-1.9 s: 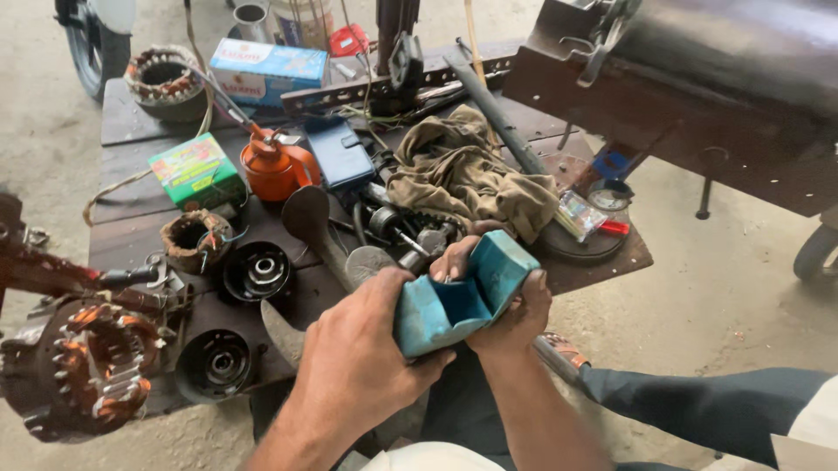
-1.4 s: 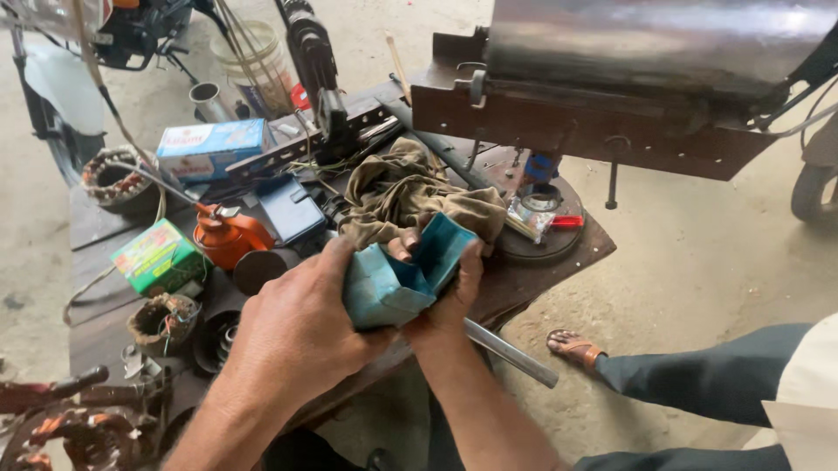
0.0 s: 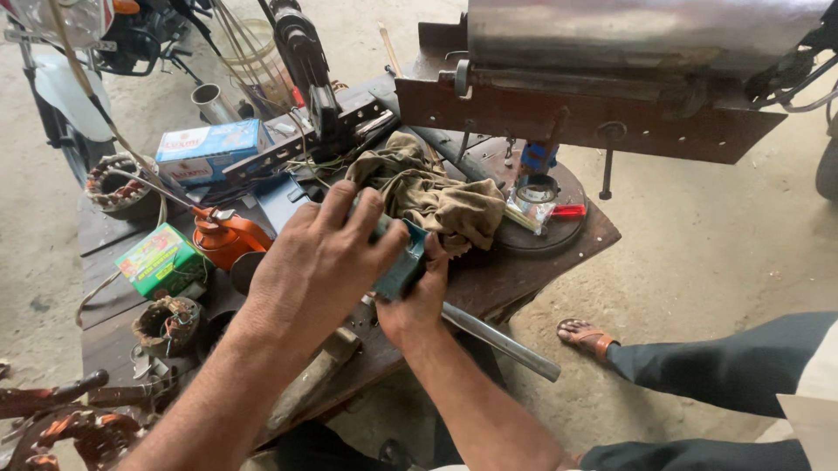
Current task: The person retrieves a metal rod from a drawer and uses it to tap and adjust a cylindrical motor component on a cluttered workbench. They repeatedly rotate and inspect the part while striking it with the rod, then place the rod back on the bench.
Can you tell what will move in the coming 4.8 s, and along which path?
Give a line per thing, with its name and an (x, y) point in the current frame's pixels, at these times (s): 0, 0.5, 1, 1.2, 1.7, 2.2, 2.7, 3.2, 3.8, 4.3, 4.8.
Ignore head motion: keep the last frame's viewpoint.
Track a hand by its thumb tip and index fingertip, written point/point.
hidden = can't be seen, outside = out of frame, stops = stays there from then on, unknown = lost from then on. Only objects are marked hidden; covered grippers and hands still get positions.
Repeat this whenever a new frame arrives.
teal plastic box body: (388, 255) (359, 246) (359, 250) (367, 247) (365, 219) (375, 223) (389, 235) (385, 243) (411, 273) (533, 243) hidden
shallow teal box lid: (415, 246) (413, 258) (432, 273) (446, 274) (469, 277) (457, 278) (442, 276) (455, 280) stops
left hand: (356, 257)/(386, 224) (335, 268)/(355, 204) (339, 296)/(355, 221) (346, 287)/(355, 216) (381, 260)/(349, 195) (377, 263)/(358, 198) (385, 270)/(364, 209) (376, 275)/(361, 214) (396, 310)/(402, 240) (342, 369)/(318, 335) (367, 405)/(351, 382)
right hand: (438, 237)/(403, 224) (450, 238)/(412, 228) (457, 293)/(447, 244) (460, 303)/(463, 245) (472, 309)/(487, 258) (468, 303)/(483, 255) (444, 286)/(438, 268) (460, 263)/(463, 249) (420, 312)/(417, 229) (533, 263)/(561, 217) (582, 146)/(595, 141)

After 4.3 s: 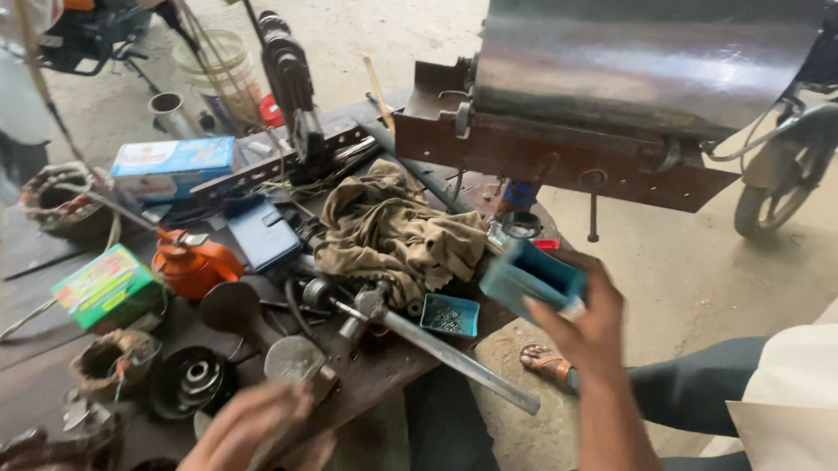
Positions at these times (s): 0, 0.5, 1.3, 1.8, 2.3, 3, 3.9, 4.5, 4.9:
crumpled khaki rag: (397, 233) (397, 233) (397, 233) (397, 233) (397, 233) (363, 193) stops
left hand: (338, 405)/(315, 368) (353, 437)/(336, 412) outside outside outside outside outside outside outside
right hand: (530, 299)/(559, 257) (571, 183)/(582, 178) (512, 146)/(522, 144) (565, 178)/(574, 179) (410, 274)/(396, 216) (397, 185)/(396, 168) (396, 218)/(385, 175) (520, 343)/(532, 329) (561, 384)/(573, 382)

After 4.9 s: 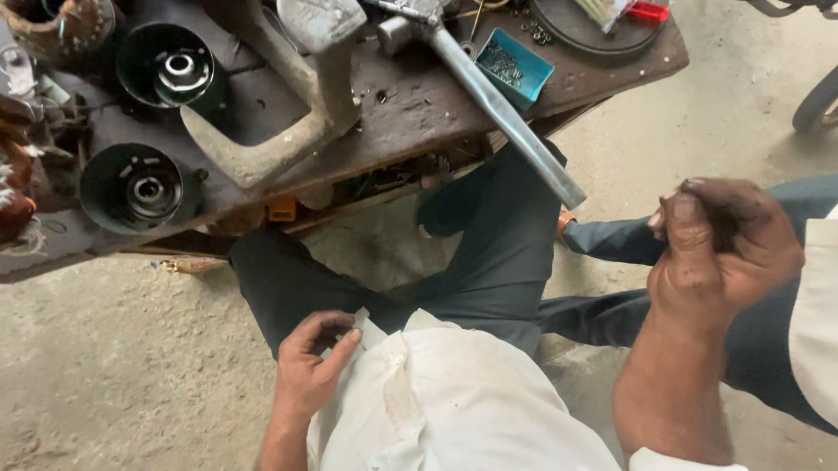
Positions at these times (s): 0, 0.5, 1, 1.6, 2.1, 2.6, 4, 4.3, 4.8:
steel-handled hammer: (487, 97) (487, 97) (455, 111) (487, 110) (470, 98) stops
left hand: (356, 336)/(350, 321) (312, 352)/(307, 340) (322, 321)/(314, 318) (336, 301)/(333, 296) (351, 296)/(347, 290) (324, 293)/(319, 285) (459, 220)/(453, 206) (467, 214)/(462, 204) (474, 236)/(473, 204)
right hand: (680, 199)/(698, 198) (555, 208)/(599, 155) (474, 217)/(496, 160) (508, 195)/(524, 149) (599, 180)/(605, 164) (559, 215)/(564, 207) (683, 208)/(683, 199) (691, 212)/(693, 199) (618, 173)/(608, 168)

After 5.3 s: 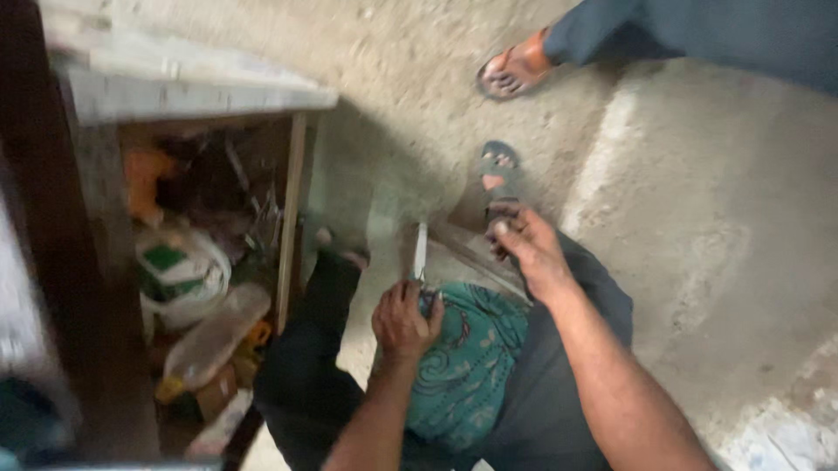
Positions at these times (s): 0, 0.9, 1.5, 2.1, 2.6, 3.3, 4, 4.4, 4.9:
left hand: (440, 299)/(420, 282) (454, 197)/(444, 185) (282, 193)/(284, 186) (304, 166)/(282, 141) (265, 158)/(247, 171) (149, 106)/(141, 103) (344, 275)/(335, 260) (474, 321)/(472, 319) (493, 395)/(485, 378)
right hand: (500, 226)/(492, 208) (521, 107)/(512, 111) (532, 118)/(517, 126) (518, 154)/(505, 156) (520, 166)/(505, 169) (502, 198)/(490, 197) (484, 226)/(476, 223) (485, 275)/(477, 289) (449, 396)/(457, 386)

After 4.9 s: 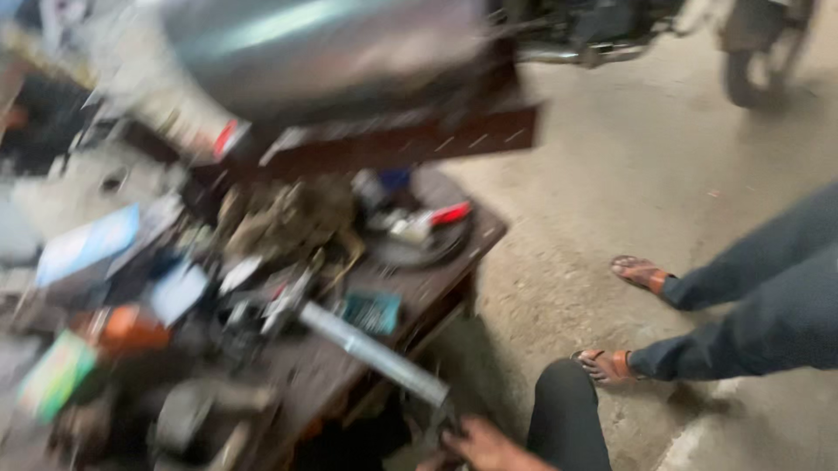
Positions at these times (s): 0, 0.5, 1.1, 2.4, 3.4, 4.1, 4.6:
slim metal rod: hidden (363, 467) (221, 457) (239, 402) (213, 428) stops
left hand: (475, 439)/(468, 433) outside outside outside outside outside outside
right hand: (439, 425)/(444, 427) outside (281, 417)/(288, 390) (297, 367)/(287, 349) outside outside outside

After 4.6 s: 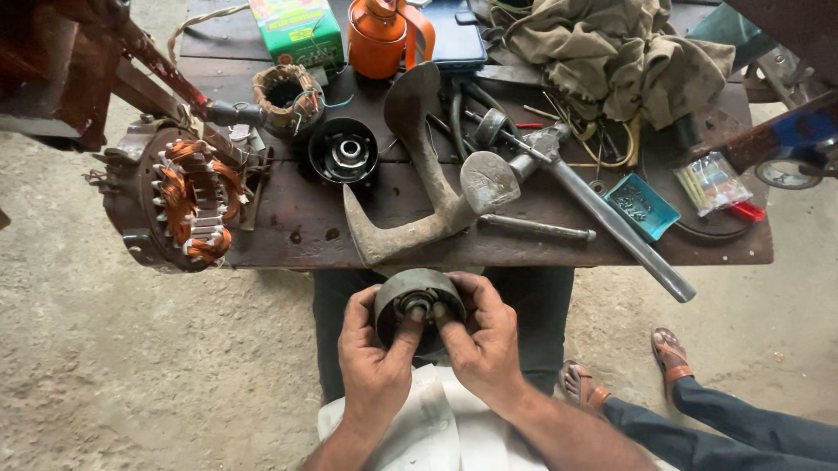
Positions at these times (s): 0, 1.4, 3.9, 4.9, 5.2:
slim metal rod: (537, 226) (533, 223) (586, 230) stops
round black motor end cover: (419, 309) (367, 325) hidden (460, 384) (462, 374)
left hand: (415, 315)/(397, 294) (363, 331)/(351, 312) (472, 289)/(462, 272) (448, 310)/(457, 308) (443, 312)/(455, 310)
right hand: (444, 315)/(445, 283) (529, 246)/(542, 223) (548, 339)/(531, 326) (514, 405)/(505, 381) (507, 383)/(499, 358)

